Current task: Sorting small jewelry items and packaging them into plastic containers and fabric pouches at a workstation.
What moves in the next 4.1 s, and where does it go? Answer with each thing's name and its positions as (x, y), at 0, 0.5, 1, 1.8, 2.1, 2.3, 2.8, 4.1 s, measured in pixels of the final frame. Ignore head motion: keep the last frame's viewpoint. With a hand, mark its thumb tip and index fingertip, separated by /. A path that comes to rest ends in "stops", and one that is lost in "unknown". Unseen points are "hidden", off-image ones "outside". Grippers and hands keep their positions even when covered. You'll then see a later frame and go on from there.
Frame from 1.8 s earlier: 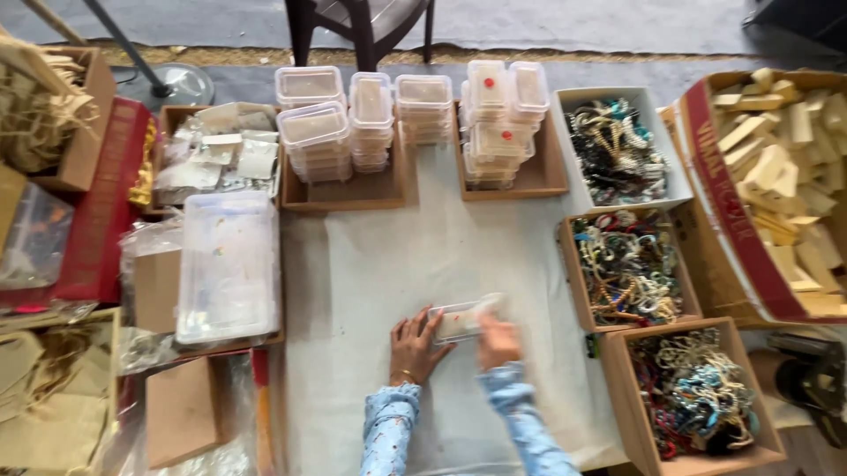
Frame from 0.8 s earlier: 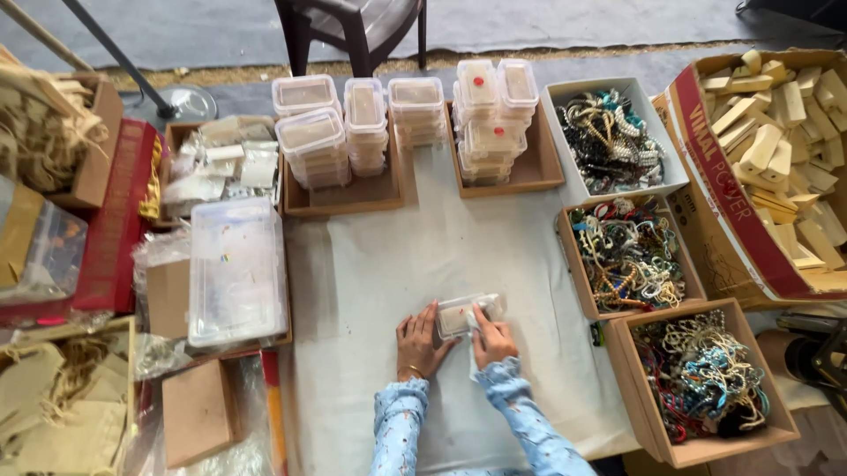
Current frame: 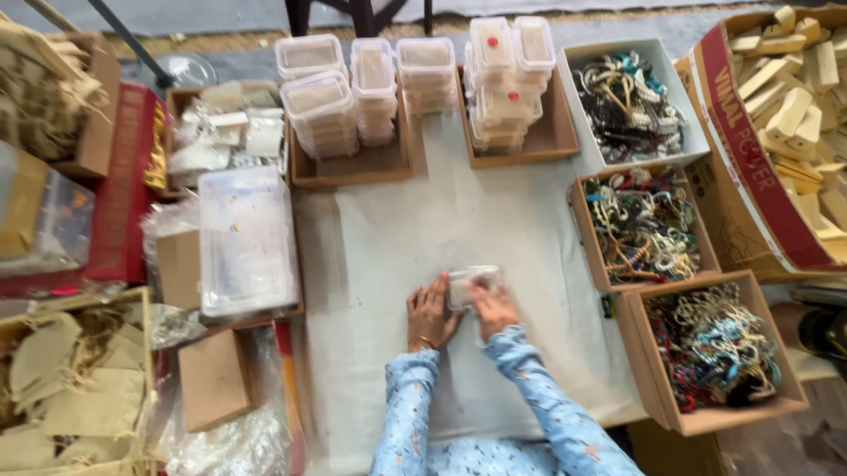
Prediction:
white wiping cloth: (484, 287) (495, 279) (495, 279) (477, 290) (467, 279) (476, 289) (481, 282) (466, 292)
right hand: (483, 305)/(471, 282) (482, 301)/(478, 279) (495, 304)/(482, 281) (472, 308)/(461, 289) (460, 304)/(452, 281) (475, 309)/(463, 288) (473, 305)/(467, 285) (467, 316)/(456, 289)

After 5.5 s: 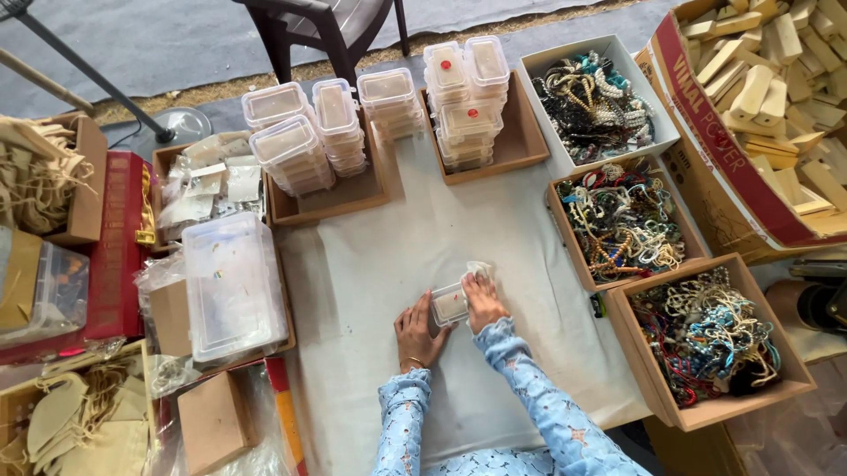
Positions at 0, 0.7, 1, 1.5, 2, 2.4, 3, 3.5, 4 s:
small clear plastic container with red smudge on lid: (457, 300) (460, 301) (461, 301) (467, 299) (485, 174) (474, 119) (465, 109) stops
white wiping cloth: (479, 276) (505, 290) (536, 285) (537, 285) (540, 297) (533, 297) (530, 293) (533, 287) (555, 267)
left hand: (451, 328)/(426, 290) (455, 327)/(426, 290) (456, 329)/(425, 289) (461, 325)/(460, 278) (480, 200)/(483, 152) (477, 144)/(479, 105) (476, 146)/(473, 108) (436, 354)/(433, 342) (424, 333)/(406, 310)
right hand: (471, 300)/(461, 277) (508, 317)/(494, 295) (537, 313)/(525, 291) (537, 316)/(523, 294) (543, 327)/(533, 302) (535, 327)/(523, 305) (533, 326)/(521, 302) (530, 316)/(519, 294) (549, 295)/(543, 274)

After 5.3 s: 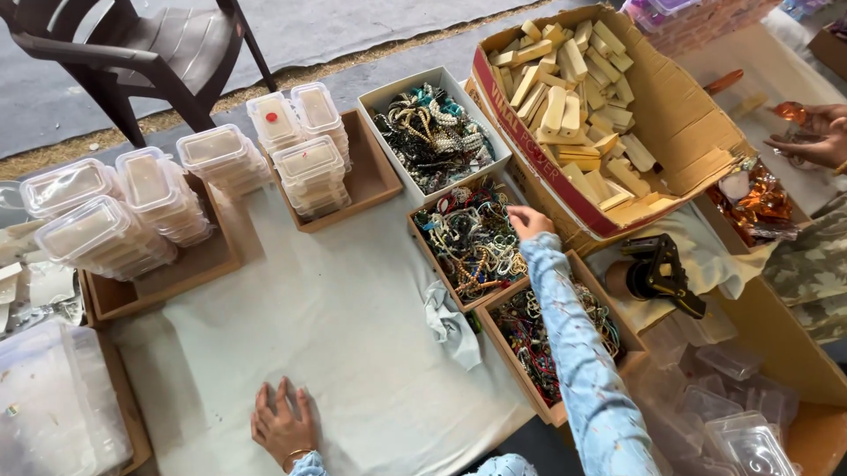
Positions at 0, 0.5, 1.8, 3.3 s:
turquoise bead bracelet: hidden hidden (480, 206) (502, 173)
right hand: (512, 217)/(510, 211) (472, 271)/(469, 254) (479, 233)/(479, 210) (514, 162)/(514, 152)

